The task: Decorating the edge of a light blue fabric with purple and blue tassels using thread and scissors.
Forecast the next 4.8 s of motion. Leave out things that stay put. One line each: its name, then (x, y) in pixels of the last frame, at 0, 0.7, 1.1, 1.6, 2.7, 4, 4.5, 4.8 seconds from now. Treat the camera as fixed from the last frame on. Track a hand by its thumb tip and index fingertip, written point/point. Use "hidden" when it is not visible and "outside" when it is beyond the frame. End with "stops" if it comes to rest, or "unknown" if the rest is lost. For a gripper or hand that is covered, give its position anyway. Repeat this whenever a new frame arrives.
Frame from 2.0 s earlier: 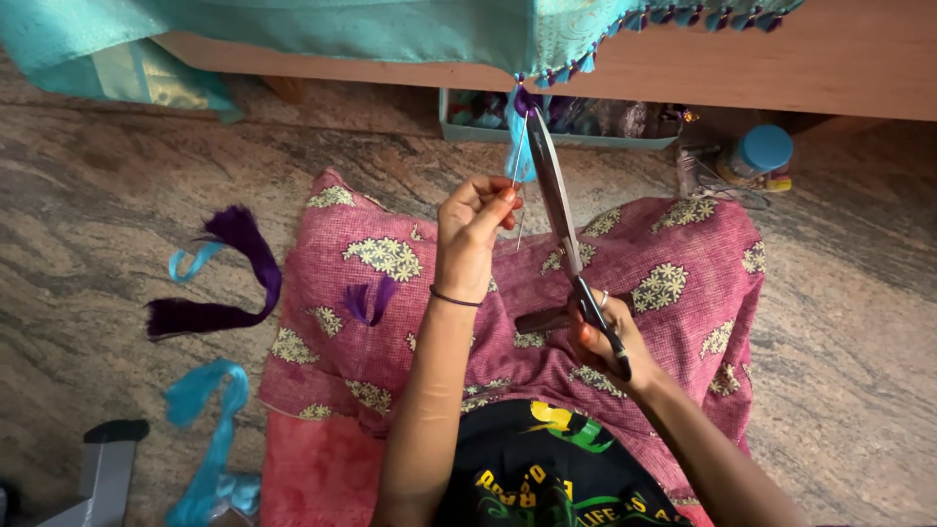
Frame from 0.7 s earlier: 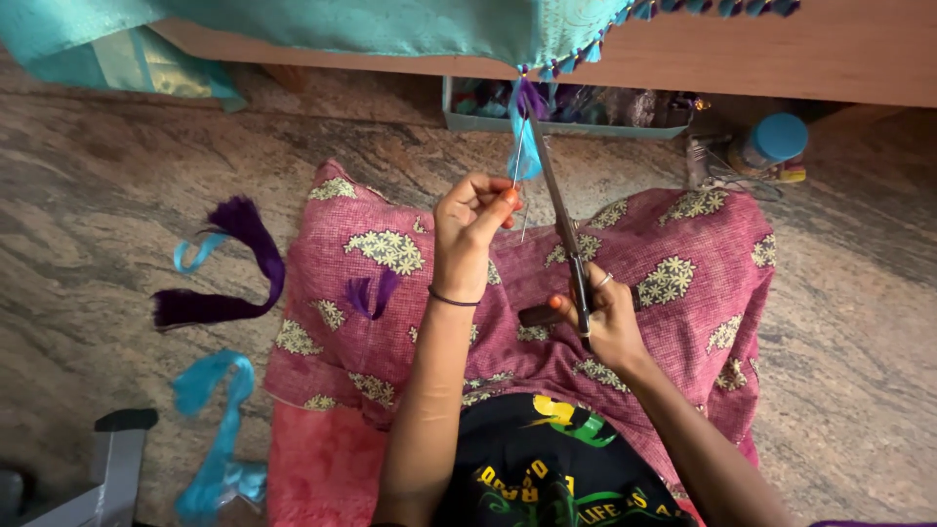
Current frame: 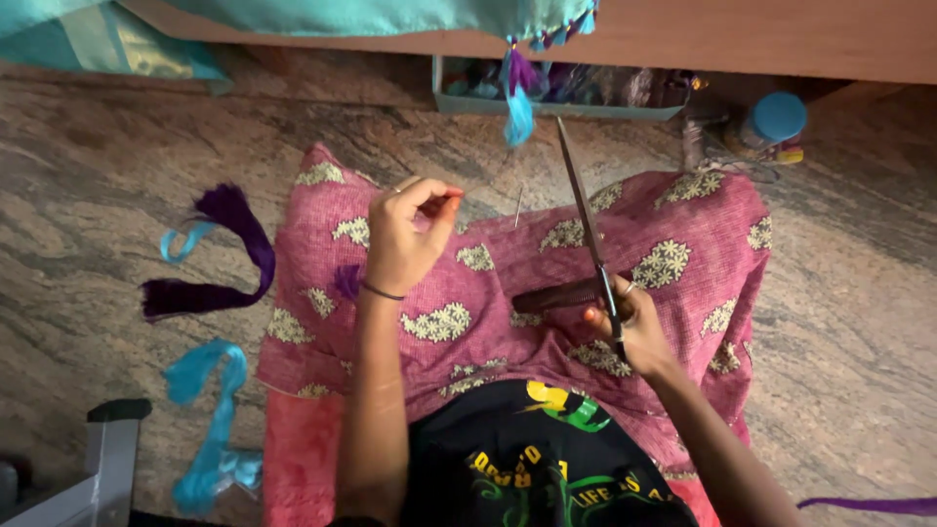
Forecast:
large black-handled scissors: (597, 261) (541, 369) (550, 376) stops
dark brown comb: (564, 296) (564, 296) (569, 310) (630, 103) (628, 78) (600, 223) (508, 215) (508, 215)
light blue fabric with tassels: (381, 13) (381, 13) (381, 13) outside outside outside outside outside
short light blue thread tuft: (518, 119) (518, 119) (518, 119) (514, 122) (520, 114) (520, 88) (537, 110) (544, 121)
left hand: (454, 200)/(457, 197) (386, 275)/(375, 266) (494, 51)/(493, 23) (528, 64)/(542, 71) (529, 51)/(540, 63) (529, 63)/(544, 62) (506, 35)/(532, 41) (527, 48)/(536, 62)
right hand: (584, 313)/(594, 302) (609, 415)/(594, 380) (548, 328)/(557, 285) (628, 110)/(600, 107) (618, 95)/(599, 89) (595, 225)/(588, 224) (594, 379)/(596, 331) (617, 411)/(611, 395)

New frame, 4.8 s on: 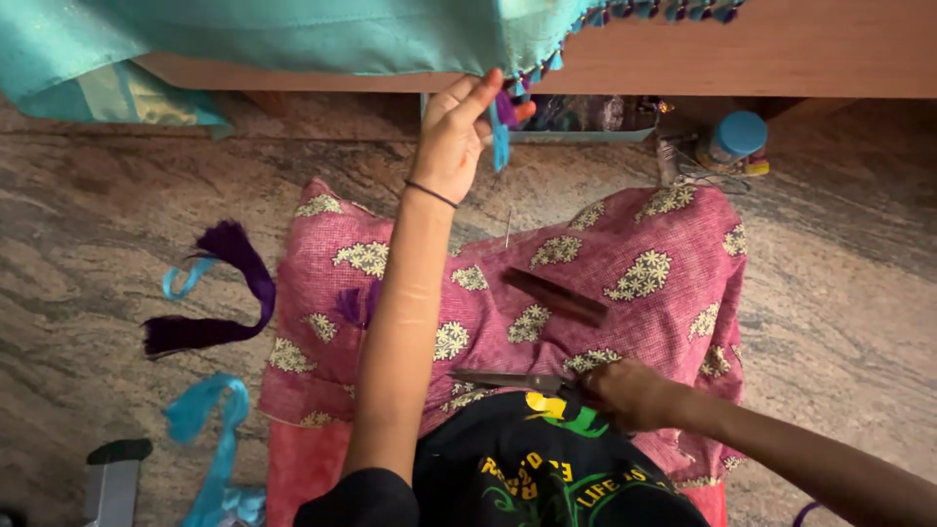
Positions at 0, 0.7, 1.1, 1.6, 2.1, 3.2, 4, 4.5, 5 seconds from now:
large black-handled scissors: (545, 382) (683, 132) (665, 111) (663, 118) (666, 127) (562, 398) stops
light blue fabric with tassels: (381, 34) (355, 44) (375, 43) (377, 41) (381, 9) (381, 9) (381, 9) outside outside
short light blue thread tuft: (501, 145) (495, 159) (500, 151) (502, 148) (505, 146) (499, 164) (603, 263) (539, 263) (447, 321)
left hand: (493, 79)/(503, 91) (493, 104)/(514, 106) (496, 105)/(518, 103) (496, 111)/(518, 108) (498, 107)/(510, 104) (475, 140)/(488, 138) (466, 135)/(461, 119) (466, 110)/(476, 95) (484, 106)/(487, 100)
right hand: (610, 419)/(603, 404) (716, 202)/(731, 154) (694, 186)/(718, 126) (685, 183)/(709, 133) (691, 206)/(724, 148) (504, 208)/(509, 208) (643, 323)/(639, 333) (537, 315)/(531, 332) (428, 387)/(434, 395)

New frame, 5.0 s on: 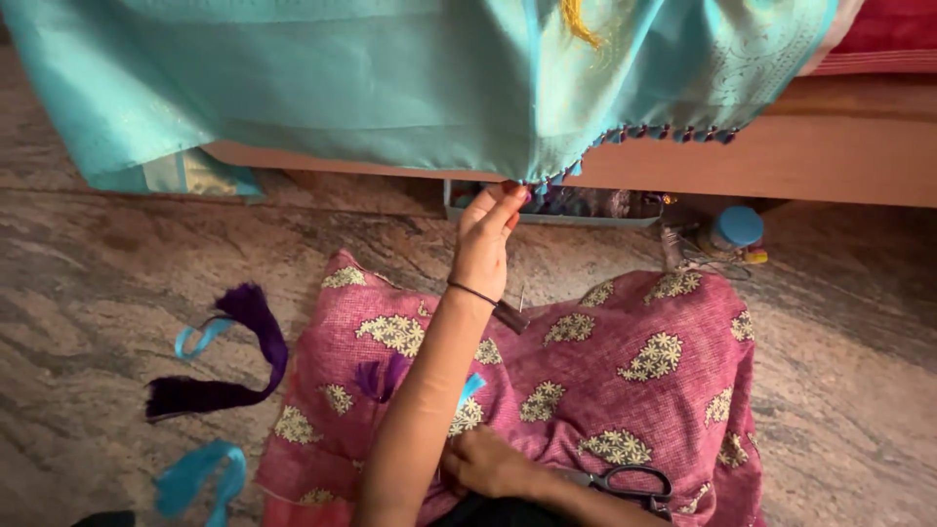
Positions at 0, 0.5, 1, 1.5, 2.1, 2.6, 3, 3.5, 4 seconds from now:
light blue fabric with tassels: (425, 85) (423, 82) (434, 82) (435, 87) (438, 90) (442, 82) (439, 89) (439, 99) (445, 101)
left hand: (517, 192)/(519, 187) (519, 193)/(522, 177) (537, 190)/(543, 188) (568, 186)/(570, 179) (554, 192)/(547, 175) (479, 183)/(513, 167) (506, 185)/(520, 191) (509, 177)/(519, 187) (514, 184)/(524, 181)
right hand: (445, 455)/(450, 464) (592, 181)/(567, 174) (710, 141)/(694, 132) (707, 140)/(690, 140) (582, 187)/(598, 155) (700, 149)/(664, 154) (538, 194)/(536, 188) (554, 201)/(556, 187) (563, 218)/(563, 211)

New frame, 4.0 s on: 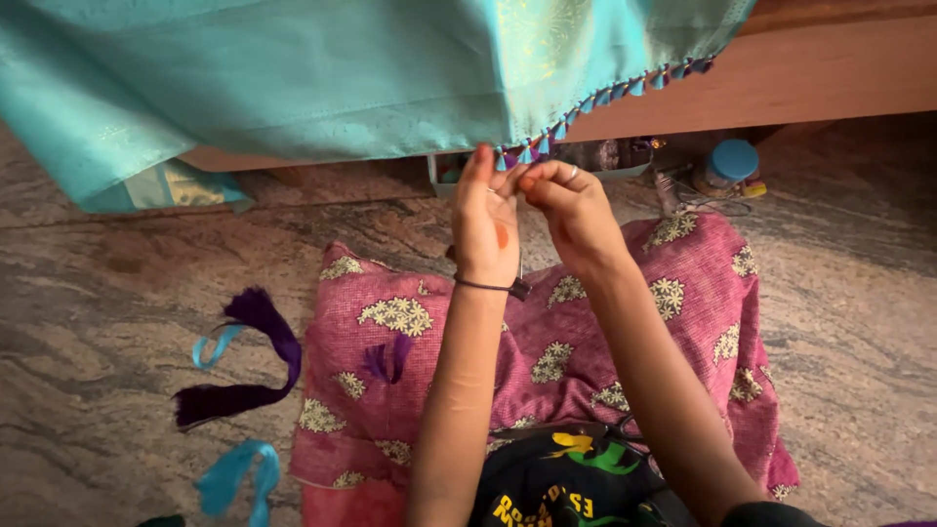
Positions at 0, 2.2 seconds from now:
left hand: (481, 155)/(491, 149) (528, 148)/(524, 134)
right hand: (539, 182)/(538, 175) (933, 493)/outside

